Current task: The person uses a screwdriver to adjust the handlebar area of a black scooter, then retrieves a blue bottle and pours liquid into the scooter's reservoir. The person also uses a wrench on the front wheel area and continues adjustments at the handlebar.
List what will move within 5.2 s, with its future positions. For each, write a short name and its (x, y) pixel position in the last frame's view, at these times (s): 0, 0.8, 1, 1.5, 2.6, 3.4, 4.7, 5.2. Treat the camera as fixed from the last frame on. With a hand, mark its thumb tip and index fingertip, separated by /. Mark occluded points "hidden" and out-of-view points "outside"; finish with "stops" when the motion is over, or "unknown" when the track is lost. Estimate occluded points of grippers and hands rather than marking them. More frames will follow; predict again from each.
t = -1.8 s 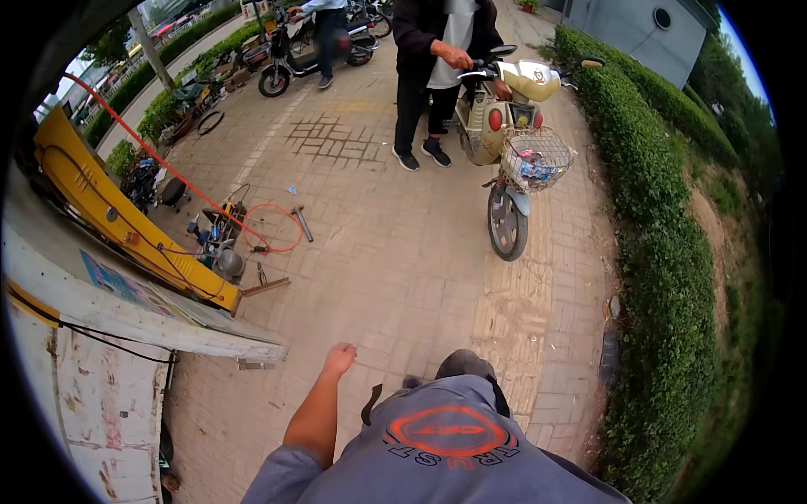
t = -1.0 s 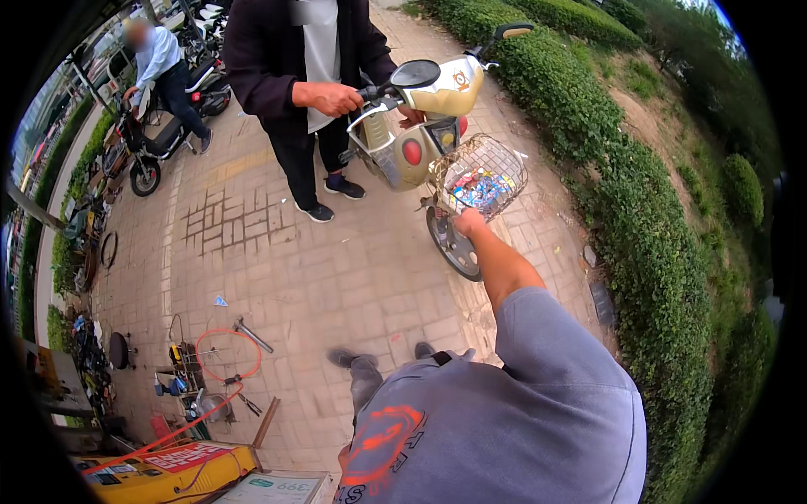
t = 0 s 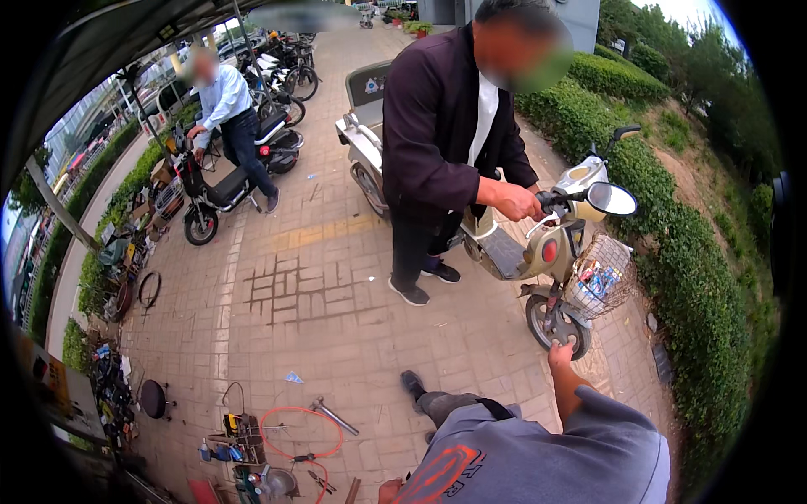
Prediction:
left hand: (397, 478)/(399, 480) (311, 441)/(320, 446) (284, 437)/(291, 441) (236, 385)/(242, 389) (178, 328)/(183, 333) (138, 297)/(143, 302) (136, 365)/(140, 358) (108, 408)/(112, 406)
right hand: (555, 343)/(569, 339) (379, 323)/(383, 327) (409, 336)/(412, 340) (341, 329)/(346, 334) (199, 224)/(202, 228) (187, 241)/(188, 242) (112, 333)/(116, 333) (91, 399)/(93, 400)

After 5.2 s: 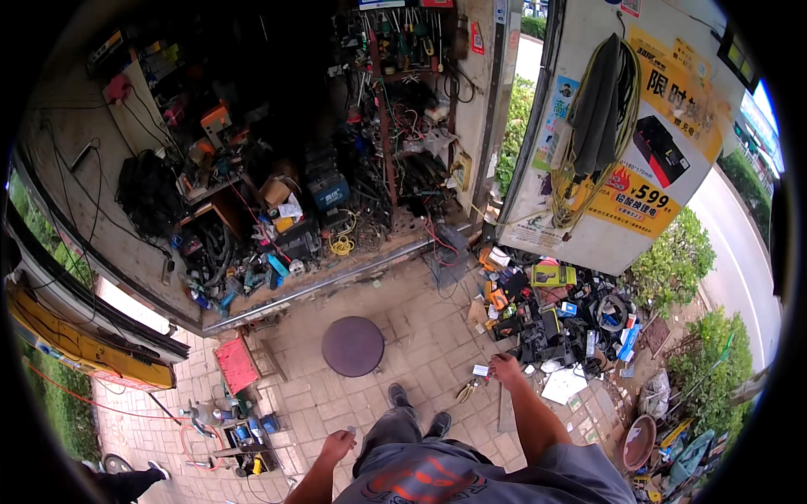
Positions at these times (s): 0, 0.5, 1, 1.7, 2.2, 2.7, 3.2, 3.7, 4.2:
green-handled screwdriver with yellow cap: hidden hidden hidden (318, 254) (234, 442) outside outside hidden hidden
left hand: (353, 432)/(353, 439) (341, 365)/(344, 373) (330, 352)/(334, 356) (408, 390)/(418, 393) unknown
right hand: (491, 358)/(489, 360) (457, 206)/(456, 210) (411, 65)/(420, 61) (322, 257)/(329, 259) (244, 446)/(247, 445) outside outside unknown

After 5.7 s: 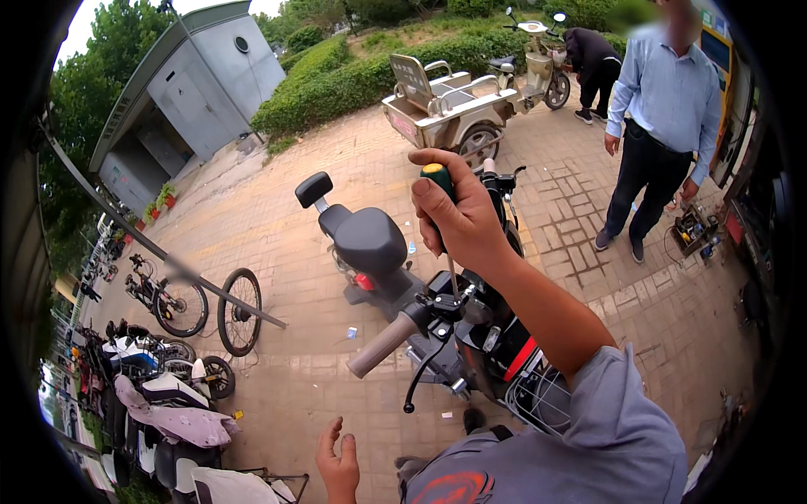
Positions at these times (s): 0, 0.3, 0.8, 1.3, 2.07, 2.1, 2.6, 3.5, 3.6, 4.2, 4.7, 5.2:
green-handled screwdriver with yellow cap: (443, 214) (434, 214) (443, 219) (452, 219) (443, 209) (444, 210) (413, 210) (411, 189) (418, 192) (418, 222) (426, 232) (415, 232)
left hand: (352, 437)/(341, 423) (418, 299)/(418, 283) (465, 272)/(477, 273) (478, 270)/(480, 266) (470, 278)/(478, 277) (468, 278)/(476, 277) (439, 275)/(446, 273) (438, 277)/(446, 275) (438, 278)/(445, 275) (444, 275)/(457, 273) (440, 280)/(443, 270) (434, 281)/(446, 269)
right hand: (420, 183)/(412, 162) (417, 174)/(407, 167) (451, 160)/(421, 182) (462, 166)/(452, 162) (449, 169)/(446, 137) (452, 166)/(443, 137) (416, 170)/(401, 155) (381, 188)/(380, 158) (381, 192)/(391, 150) (417, 186)/(412, 158) (420, 271)/(424, 255) (417, 268)/(423, 263)

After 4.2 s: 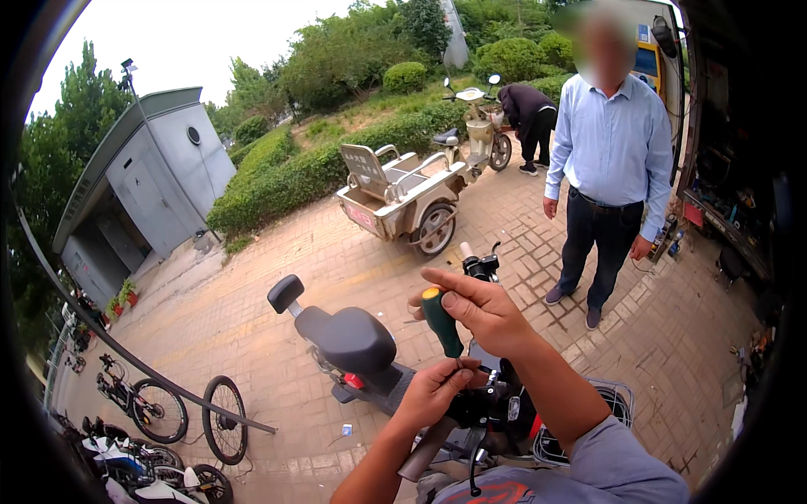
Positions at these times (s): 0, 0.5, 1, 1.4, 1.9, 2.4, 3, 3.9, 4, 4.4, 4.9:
green-handled screwdriver with yellow cap: (448, 335) (443, 337) (429, 338) (427, 338) (434, 331) (441, 327) (445, 330) (477, 320) (495, 313) (496, 317) (485, 327)
left hand: (469, 371)/(477, 365) (462, 375)/(461, 365) (457, 378)/(465, 364) (458, 374)/(456, 367) (458, 374)/(457, 365) (461, 372)/(461, 364) (467, 383)/(465, 371) (479, 397)/(471, 385) (480, 397)/(469, 388) (480, 397)/(472, 386) (482, 409)/(481, 383)
right hand: (443, 303)/(425, 274) (448, 374)/(444, 358) (440, 371)/(442, 364) (441, 368)/(437, 359) (442, 363)/(441, 353) (445, 362)/(450, 351) (453, 362)/(453, 346) (471, 360)/(464, 353) (479, 354)/(472, 345) (488, 358)/(482, 346) (479, 366)/(481, 361)

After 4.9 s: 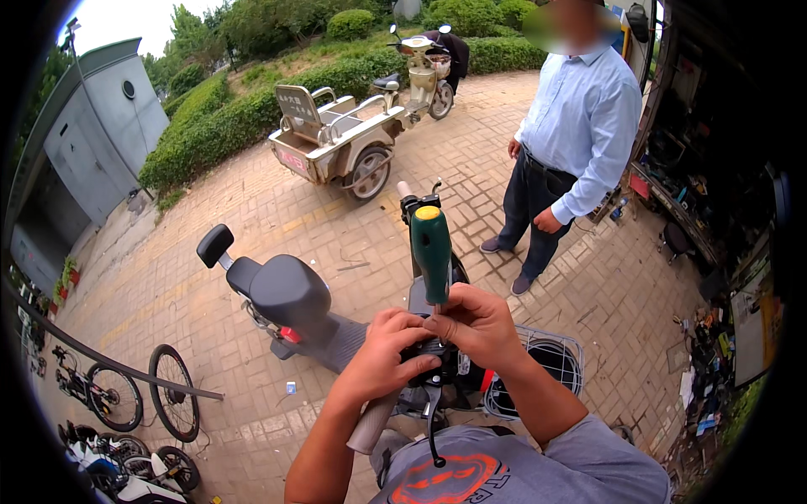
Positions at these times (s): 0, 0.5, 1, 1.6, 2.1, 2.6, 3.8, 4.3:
green-handled screwdriver with yellow cap: (435, 272) (421, 269) (462, 230) (447, 239) (448, 255) (414, 266) (446, 287) (434, 331)
left hand: (435, 366)/(431, 336) (434, 353)/(435, 332) (461, 319)/(460, 304) (453, 330)/(454, 315) (458, 334)/(459, 320) (438, 337)/(437, 327) (432, 357)/(436, 335) (423, 366)/(432, 342)
right hand: (431, 318)/(432, 312) (423, 311)/(413, 298) (456, 272)/(450, 269) (441, 289)/(434, 289) (450, 295)/(441, 289) (426, 302)/(413, 298) (448, 326)/(443, 311) (437, 361)/(437, 339)

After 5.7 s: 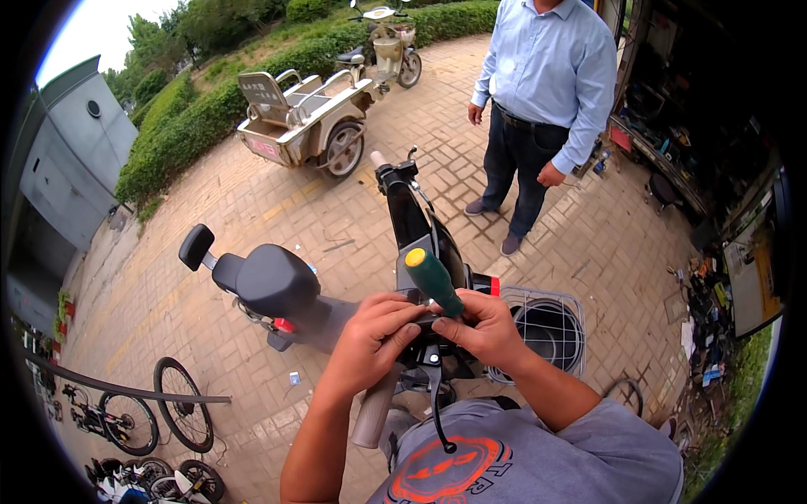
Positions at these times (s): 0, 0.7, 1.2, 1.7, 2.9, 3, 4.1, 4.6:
green-handled screwdriver with yellow cap: (440, 290) (486, 256) (493, 295) (485, 306) (564, 300) (569, 302) (542, 307) (526, 318)
small black brake reservoir cover: (429, 323) (453, 294) (484, 307) hidden hidden hidden hidden hidden
left hand: (414, 331)/(422, 310) (412, 337)/(409, 311) (410, 344)/(412, 320) (418, 342)/(417, 329) (409, 321)/(413, 312) (407, 322)/(411, 313) (403, 329)/(403, 319) (398, 329)/(399, 320)
right hand: (438, 327)/(433, 313) (468, 298)/(466, 281) (491, 315)/(493, 307) (485, 322)/(490, 312) (522, 315)/(517, 306) (529, 314)/(520, 306) (506, 315)/(498, 312) (481, 326)/(475, 321)

